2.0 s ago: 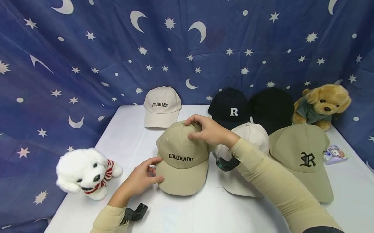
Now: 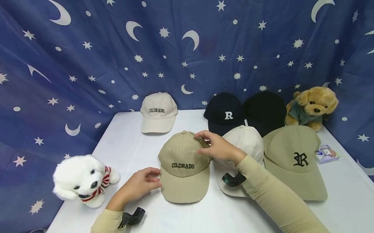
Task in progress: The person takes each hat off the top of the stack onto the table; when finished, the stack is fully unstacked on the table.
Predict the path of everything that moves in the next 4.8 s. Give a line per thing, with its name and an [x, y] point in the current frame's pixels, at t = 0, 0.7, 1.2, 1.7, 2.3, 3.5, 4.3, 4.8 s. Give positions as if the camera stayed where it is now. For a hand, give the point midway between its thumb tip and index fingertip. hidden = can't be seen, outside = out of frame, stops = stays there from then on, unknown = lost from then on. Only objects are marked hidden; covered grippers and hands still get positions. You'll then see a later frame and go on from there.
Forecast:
cream COLORADO cap: [158, 113] [158, 113] [158, 113] [159, 112] [160, 111] [179, 114] [185, 114] [186, 113]
left hand: [160, 178] [150, 133] [150, 118] [147, 120] [149, 123] [167, 126] [172, 126] [173, 126]

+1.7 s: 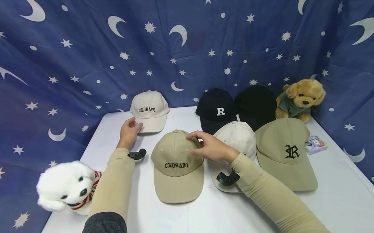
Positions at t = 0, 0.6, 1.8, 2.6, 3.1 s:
cream COLORADO cap: [149, 111] [150, 111] [170, 113] [176, 112] [177, 112]
left hand: [137, 120] [139, 123] [158, 125] [164, 125] [165, 125]

